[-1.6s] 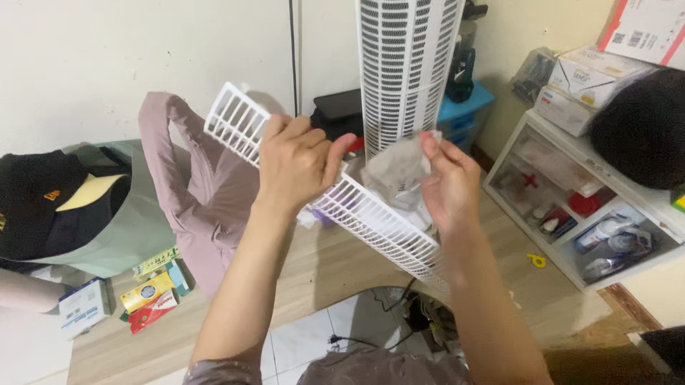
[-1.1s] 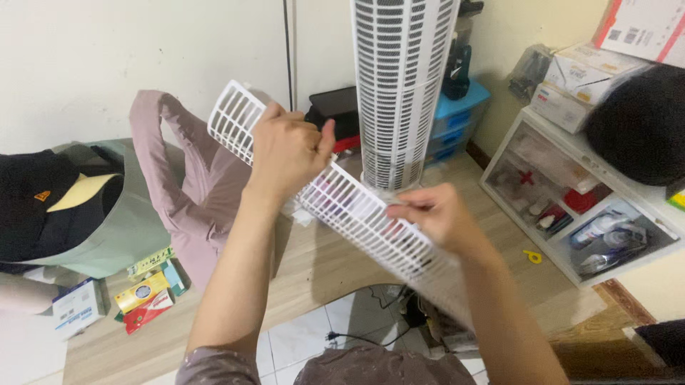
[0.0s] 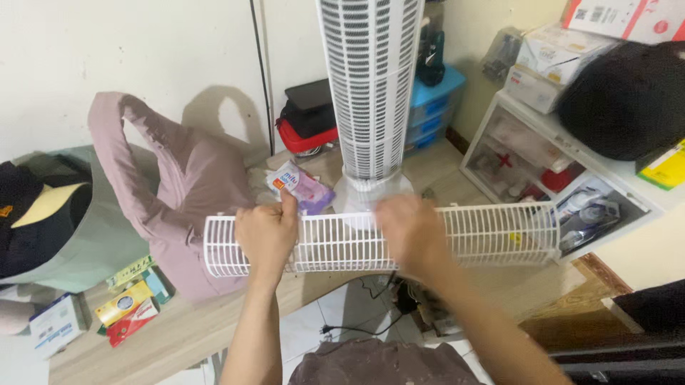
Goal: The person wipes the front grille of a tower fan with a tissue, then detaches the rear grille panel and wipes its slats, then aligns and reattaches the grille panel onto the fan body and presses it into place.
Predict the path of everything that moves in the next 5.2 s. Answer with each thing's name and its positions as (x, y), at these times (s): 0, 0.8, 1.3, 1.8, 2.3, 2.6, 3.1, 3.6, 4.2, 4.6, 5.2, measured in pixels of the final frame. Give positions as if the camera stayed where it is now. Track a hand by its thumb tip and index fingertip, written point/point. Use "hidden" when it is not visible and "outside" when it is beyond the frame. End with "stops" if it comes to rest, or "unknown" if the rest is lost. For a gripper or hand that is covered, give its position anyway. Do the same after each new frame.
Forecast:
white curved grille panel: (380, 240) (298, 234) (336, 217) (334, 217) (334, 173) (351, 190) (357, 186) (367, 209) (375, 216) (382, 224) (346, 209)
dirty gray wipe: hidden (432, 144) (369, 155) (377, 164) (423, 164) (377, 138) (406, 109) (439, 37) hidden hidden (317, 120)
left hand: (288, 189)/(283, 218) (291, 185)/(287, 213) (288, 188)/(293, 213) (293, 193)/(299, 215) (267, 187)/(293, 204) (298, 191)/(320, 203) (294, 199)/(320, 220) (299, 168)/(310, 146) (324, 126)/(334, 129) (299, 134)/(319, 125) (237, 131)/(266, 120)
right hand: (379, 223)/(376, 216) (461, 144)/(452, 134) (399, 158)/(388, 146) (436, 137)/(420, 124) (456, 164)/(456, 184) (334, 185)/(328, 160) (376, 115)/(383, 76) (410, 65)/(402, 75) (365, 42)/(335, 5) (387, 111)/(399, 51) (350, 193)/(337, 165)

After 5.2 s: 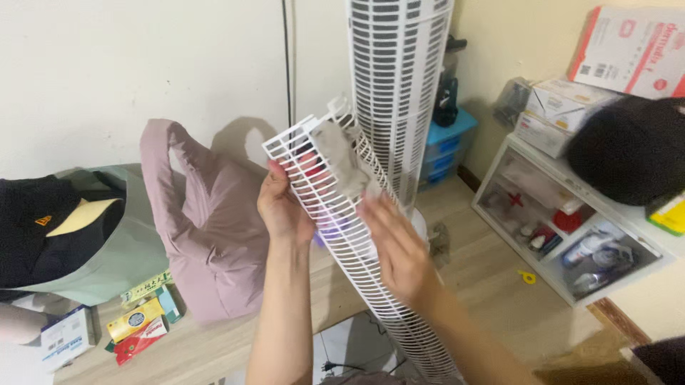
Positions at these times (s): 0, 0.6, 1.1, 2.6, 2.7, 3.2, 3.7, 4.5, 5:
white curved grille panel: (364, 241) (360, 241) (379, 263) (403, 234) (399, 232) (394, 238) (407, 235) (421, 259) (405, 247)
dirty gray wipe: (345, 158) (353, 214) (315, 207) (425, 252) (439, 227) (463, 184) (387, 219) (308, 269) (421, 215)
left hand: (269, 164)/(296, 154) (257, 166)/(281, 156) (299, 171)/(316, 159) (257, 237)/(301, 214) (247, 249)/(296, 222) (247, 264)/(298, 239) (281, 231)/(324, 222) (302, 233)/(341, 231) (271, 225)/(315, 223)
right hand: (370, 226)/(361, 199) (387, 213)/(360, 209) (342, 206)/(318, 181) (441, 262)/(436, 251) (453, 234)/(458, 214) (481, 167)/(487, 167) (367, 229)/(366, 219) (317, 280)/(310, 270) (430, 227)/(433, 224)

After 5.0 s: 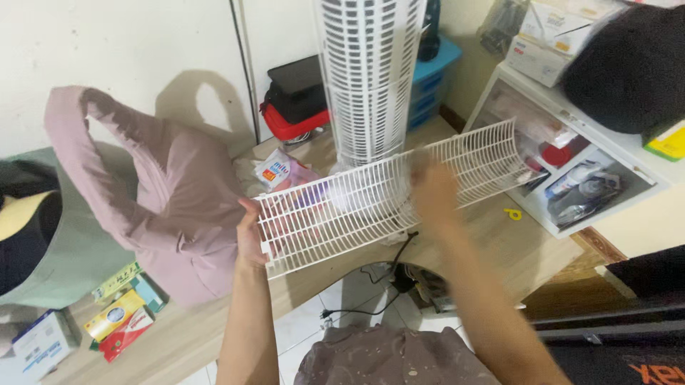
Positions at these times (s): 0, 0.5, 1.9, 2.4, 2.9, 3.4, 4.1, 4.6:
white curved grille panel: (391, 198) (411, 196) (368, 269) (361, 264) (348, 249) (346, 256) (341, 240) (347, 226)
dirty gray wipe: (412, 166) (376, 187) stops
white wipe: hidden hidden hidden (251, 179) (278, 171) (265, 152) (256, 132) (270, 153)
left hand: (240, 193)/(290, 184) (251, 188)/(300, 179) (248, 266)/(289, 265) (243, 272)/(288, 265) (227, 258)/(269, 252) (213, 264)/(267, 253) (212, 245)/(256, 247) (222, 208)/(266, 213)
right hand: (415, 173)/(417, 170) (385, 205)/(381, 201) (331, 232)/(326, 225) (261, 197)/(257, 190) (271, 143)/(268, 138) (267, 137)/(270, 103) (263, 103)/(244, 94) (271, 119)/(257, 112)

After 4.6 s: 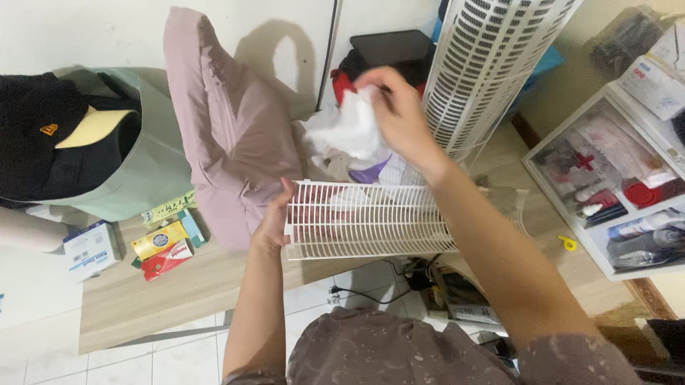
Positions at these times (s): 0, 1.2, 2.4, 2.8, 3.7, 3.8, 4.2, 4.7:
white curved grille panel: (405, 220) (438, 249) (430, 248) (493, 305) (528, 251) (492, 242) (474, 270) (405, 265)
white wipe: (351, 128) (609, 262) (460, 230) hidden hidden hidden hidden hidden
left hand: (287, 171)/(326, 186) (302, 180)/(349, 191) (301, 182)/(343, 193) (308, 189)/(352, 179) (341, 259)/(376, 228) (325, 257)/(362, 218) (333, 249)/(365, 227) (286, 256)/(306, 237)
right hand: (365, 94)/(354, 84) (669, 268)/(645, 252) (461, 256)/(453, 237) (508, 319)/(496, 305) (469, 262)/(469, 237) (581, 248)/(591, 214) (522, 236)/(520, 222) (596, 264)/(591, 247)

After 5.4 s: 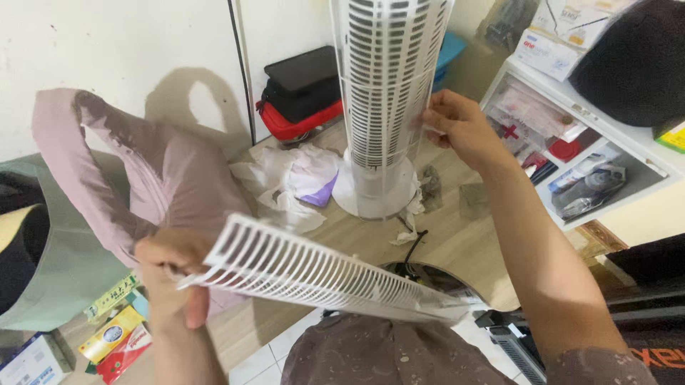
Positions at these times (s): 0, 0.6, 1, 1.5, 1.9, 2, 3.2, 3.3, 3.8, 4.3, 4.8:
white curved grille panel: (332, 280) (373, 247) (349, 247) (342, 246) (349, 246) (349, 245) (354, 252) (339, 259) (313, 270) (328, 264) (354, 249)
white wipe: (430, 126) (485, 88) (497, 38) (491, 17) (486, 26) (486, 28) (465, 84) (426, 167) (391, 181) (405, 176) (450, 195)
white-framed mesh filter: (383, 86) (426, 19) (408, 63) (401, 65) (399, 67) (397, 66) (303, 55) (243, 58) (197, 106) (225, 106) (272, 15)
left hand: (199, 278)/(192, 262) (377, 156)/(358, 126) (274, 127)/(290, 138) (299, 142)/(325, 121) (308, 138)/(338, 122) (309, 138)/(340, 123) (303, 143)/(312, 148) (284, 157)/(292, 163) (263, 189)/(276, 201) (276, 182)/(286, 195) (304, 159)/(323, 161)
right hand: (423, 113)/(422, 111) (466, 60)/(468, 56) (468, 26)/(469, 28) outside/(463, 4) outside/(457, 13) (470, 1)/(455, 15) (453, 74)/(462, 57) (416, 151)/(424, 137) (379, 175)/(384, 172) (397, 171)/(399, 169) (444, 188)/(448, 179)

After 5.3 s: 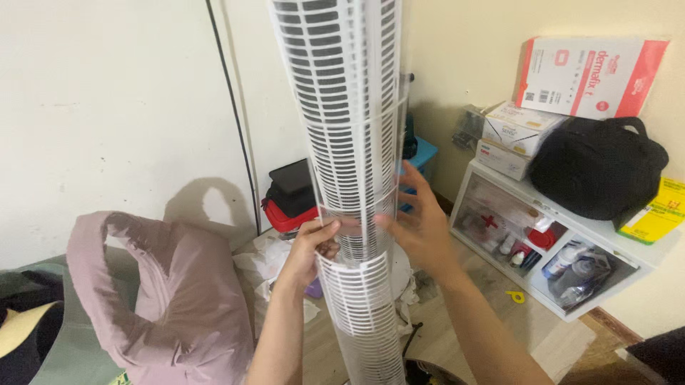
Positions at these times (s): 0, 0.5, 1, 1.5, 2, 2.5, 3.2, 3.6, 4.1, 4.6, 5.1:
white curved grille panel: (364, 315) (347, 309) (353, 344) (366, 345) (368, 332) (371, 325) (369, 329) (371, 329) (369, 331) stops
white wipe: (446, 291) (450, 298) (455, 307) (455, 307) hidden hidden hidden hidden hidden hidden hidden
white-framed mesh filter: (359, 160) (362, 160) (371, 176) (368, 172) (358, 113) (358, 96) (353, 106) (356, 104) stops
left hand: (339, 222)/(351, 222) (304, 220)/(303, 202) (309, 292)/(325, 245) (338, 293)/(338, 242) (347, 271)/(335, 230) (353, 268)/(340, 230) (349, 268)/(330, 228) (350, 266)/(328, 230) (350, 267)/(327, 230) (353, 264)/(334, 229) (351, 267)/(327, 231)
right hand: (381, 219)/(407, 169) (397, 170)/(399, 156) (400, 172)/(406, 161) (398, 171)/(406, 153) (399, 158)/(405, 130) (370, 180)/(405, 145) (356, 188)/(393, 144) (358, 193)/(396, 149) (356, 195)/(389, 154) (357, 190)/(388, 151) (355, 196)/(394, 154)

